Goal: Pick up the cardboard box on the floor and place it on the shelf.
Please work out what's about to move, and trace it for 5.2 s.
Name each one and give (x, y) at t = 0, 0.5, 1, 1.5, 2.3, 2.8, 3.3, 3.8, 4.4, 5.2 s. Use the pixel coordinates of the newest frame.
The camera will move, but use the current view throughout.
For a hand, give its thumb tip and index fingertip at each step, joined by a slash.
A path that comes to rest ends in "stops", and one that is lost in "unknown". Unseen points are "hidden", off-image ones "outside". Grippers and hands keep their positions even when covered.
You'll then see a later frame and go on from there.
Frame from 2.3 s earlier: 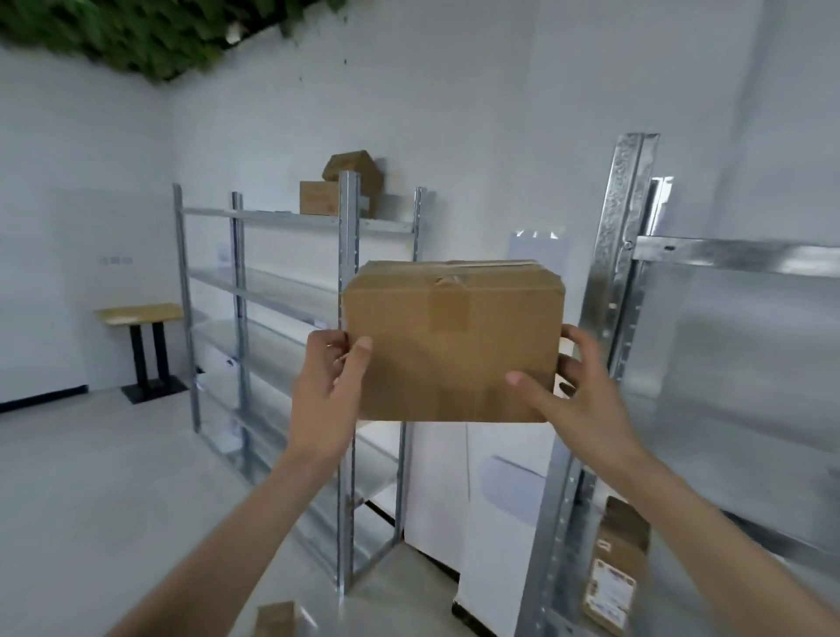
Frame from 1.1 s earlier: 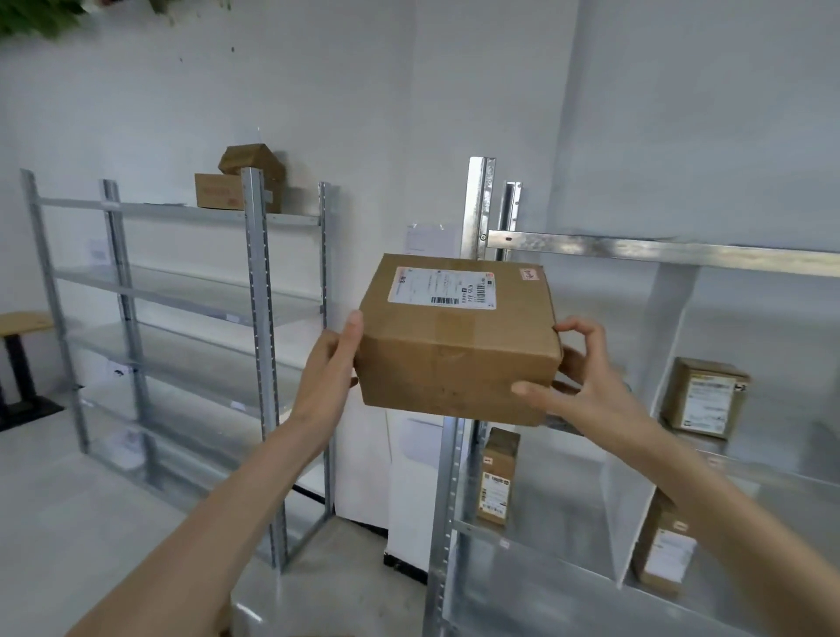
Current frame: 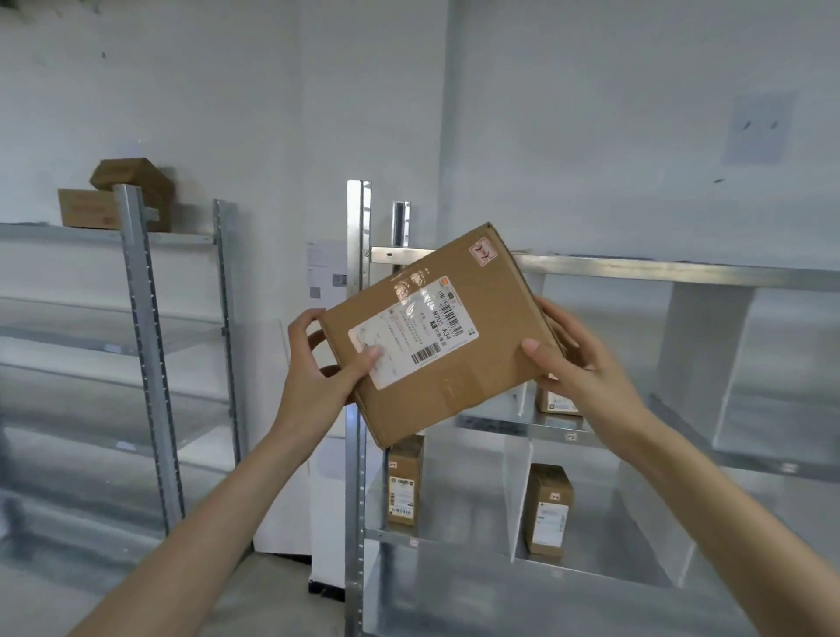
plain cardboard box with white shipping label: (440, 335) (527, 323) (586, 350) (661, 371) (676, 503) (648, 535) (641, 535) (630, 537) (631, 537) (619, 515)
left hand: (380, 353)/(332, 309) (491, 349)/(446, 318) (577, 354)/(540, 320) (665, 387)/(630, 316) (665, 564)/(665, 486) (628, 584)/(625, 525) (627, 585)/(625, 532) (620, 588)/(618, 537) (623, 587)/(617, 548) (608, 570)/(611, 524)
right hand: (524, 341)/(531, 296) (646, 276)/(650, 261) (695, 317)/(718, 268) (789, 395)/outside (741, 577)/(760, 495) (687, 598)/(695, 530) (675, 591)/(682, 535) (665, 593)/(670, 540) (658, 605)/(662, 553) (644, 578)/(644, 528)

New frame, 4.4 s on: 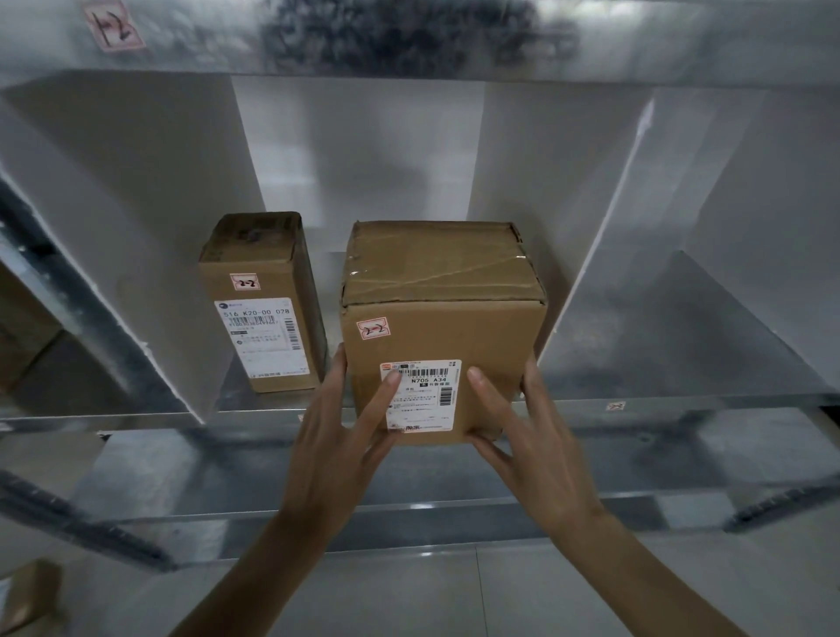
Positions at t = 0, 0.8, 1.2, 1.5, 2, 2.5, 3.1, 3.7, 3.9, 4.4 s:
plain cardboard box with white shipping label: (441, 331) (434, 291) (432, 286) (433, 285) (399, 270) stops
left hand: (398, 436)/(387, 367) (396, 394)/(392, 318) (393, 387)/(388, 314) (390, 390)/(383, 319) (317, 397)/(279, 320) unknown
right hand: (468, 444)/(477, 362) (459, 393)/(459, 314) (460, 391)/(457, 310) (455, 401)/(457, 316) (368, 406)/(365, 319) unknown

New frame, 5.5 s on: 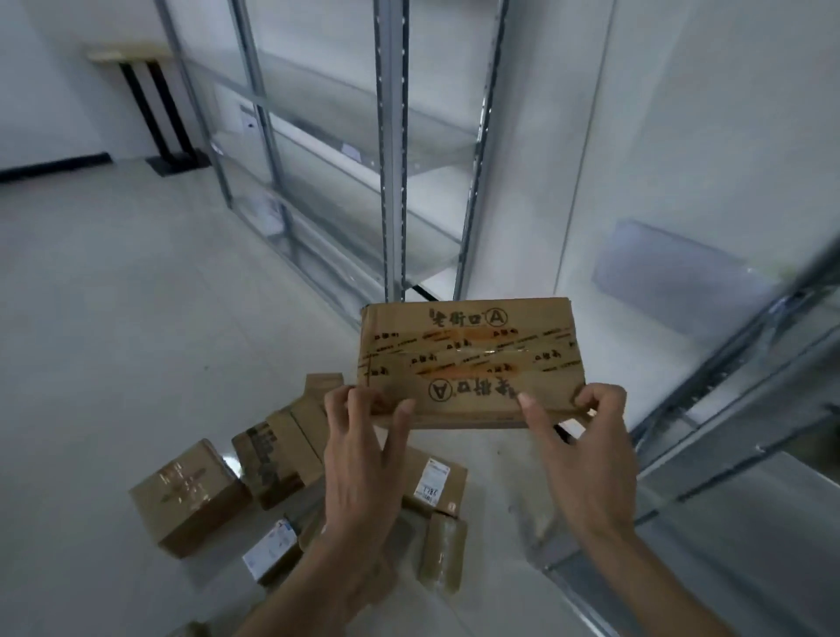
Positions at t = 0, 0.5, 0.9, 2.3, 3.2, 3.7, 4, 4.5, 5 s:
printed cardboard box with orange stripe: (470, 363) (486, 268) hidden hidden hidden hidden hidden hidden hidden
left hand: (409, 406)/(388, 403) (389, 432)/(224, 206) unknown
right hand: (527, 400)/(575, 403) (569, 454)/outside unknown

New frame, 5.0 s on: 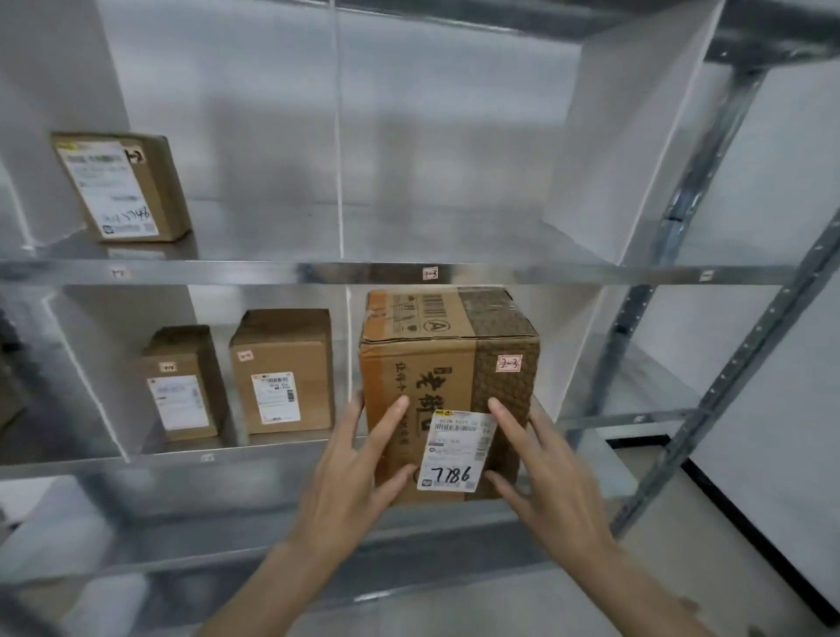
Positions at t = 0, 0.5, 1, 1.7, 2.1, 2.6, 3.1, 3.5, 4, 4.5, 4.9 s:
printed cardboard box with orange stripe: (448, 394) (436, 388) (420, 379) (416, 372) (410, 361) (406, 356) (409, 370) stops
left hand: (416, 476)/(399, 389) (418, 448)/(405, 390) (407, 434)/(397, 384) (402, 437)/(396, 387) (399, 422)/(391, 375) (395, 418)/(386, 373) (403, 410)/(385, 377) (242, 405)/(226, 381) unknown
right hand: (485, 485)/(497, 394) (463, 456)/(473, 389) (445, 438)/(453, 381) (440, 440)/(445, 383) (432, 427)/(435, 372) (429, 418)/(434, 369) (431, 412)/(442, 369) (284, 403)/(289, 366) outside unknown

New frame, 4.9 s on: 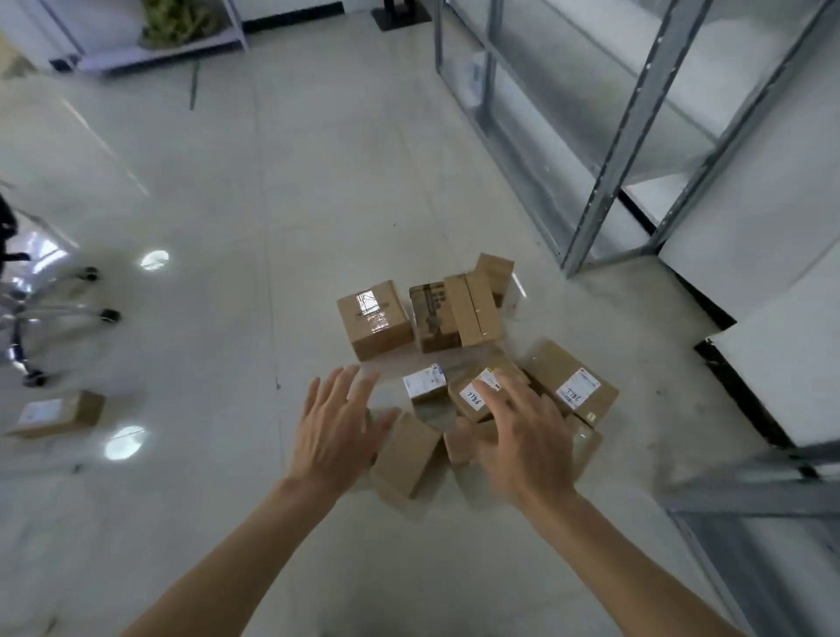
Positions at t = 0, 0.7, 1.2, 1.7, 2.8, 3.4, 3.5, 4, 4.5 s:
left hand: (395, 408)/(375, 377) (324, 393)/(313, 369) (341, 443)/(331, 418) (340, 438)/(330, 407) unknown
right hand: (463, 424)/(480, 386) (345, 391)/(359, 367) (348, 442)/(356, 404) (342, 438)/(348, 395) unknown

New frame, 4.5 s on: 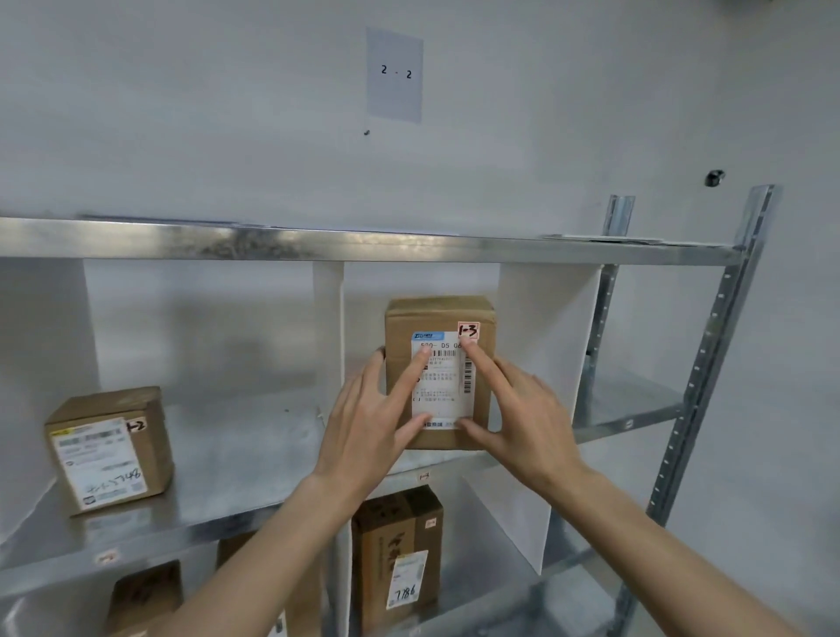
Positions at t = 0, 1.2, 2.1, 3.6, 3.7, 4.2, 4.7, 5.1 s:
small cardboard box with blue-and-white label: (440, 373) (419, 409) (406, 394) hidden hidden hidden hidden hidden
left hand: (427, 421)/(416, 347) (419, 462)/(406, 404) (408, 433)/(397, 386) unknown
right hand: (453, 424)/(472, 335) (441, 459)/(442, 394) (425, 449)/(423, 387) unknown

